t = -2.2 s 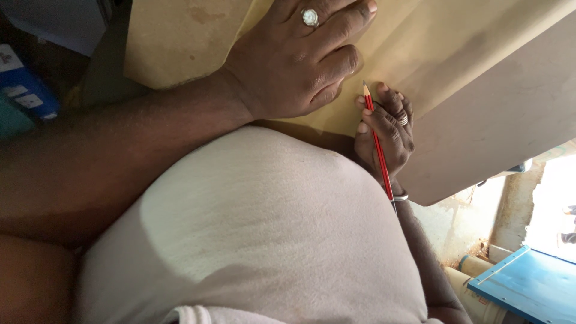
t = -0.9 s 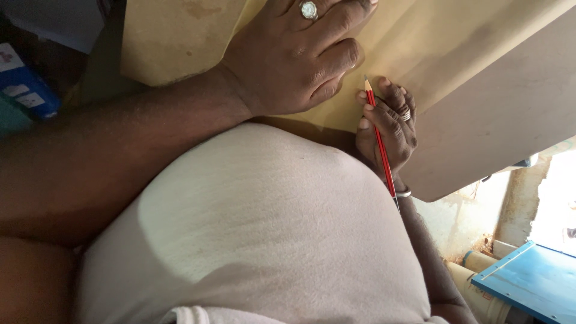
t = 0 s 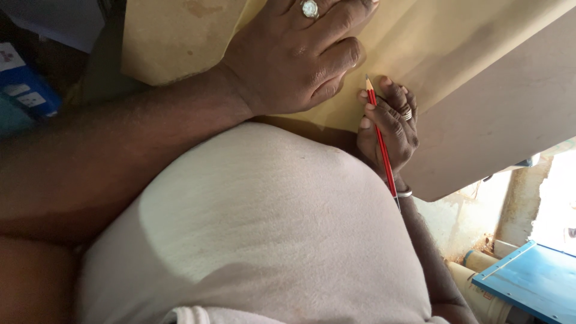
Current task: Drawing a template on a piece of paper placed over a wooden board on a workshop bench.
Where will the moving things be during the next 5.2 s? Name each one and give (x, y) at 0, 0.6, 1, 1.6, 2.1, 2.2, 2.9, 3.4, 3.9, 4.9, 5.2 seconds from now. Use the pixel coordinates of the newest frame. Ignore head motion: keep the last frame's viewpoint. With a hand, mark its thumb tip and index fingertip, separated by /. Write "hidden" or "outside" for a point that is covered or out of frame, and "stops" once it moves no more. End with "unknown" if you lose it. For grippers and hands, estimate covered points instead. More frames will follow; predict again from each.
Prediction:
left hand: (329, 65)/(331, 50) (332, 67)/(331, 52) (331, 65)/(330, 51) (329, 65)/(333, 50) (325, 63)/(339, 62) (325, 61)/(338, 62) (331, 60)/(341, 54) (333, 62)/(340, 52) (332, 58)/(339, 55) (330, 58)/(337, 59) (331, 56)/(335, 60)

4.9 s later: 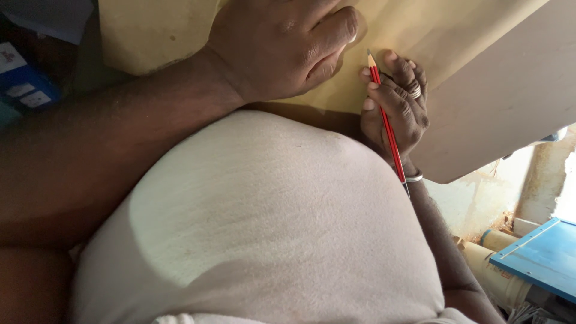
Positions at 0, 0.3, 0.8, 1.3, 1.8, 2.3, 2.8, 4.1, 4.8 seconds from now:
left hand: (324, 34)/(332, 34) (325, 31)/(331, 35) (328, 37)/(333, 31) (332, 41)/(339, 24) (329, 43)/(338, 21) (327, 35)/(335, 21) (329, 41)/(336, 25) (335, 48)/(339, 37) (337, 45)/(341, 29)

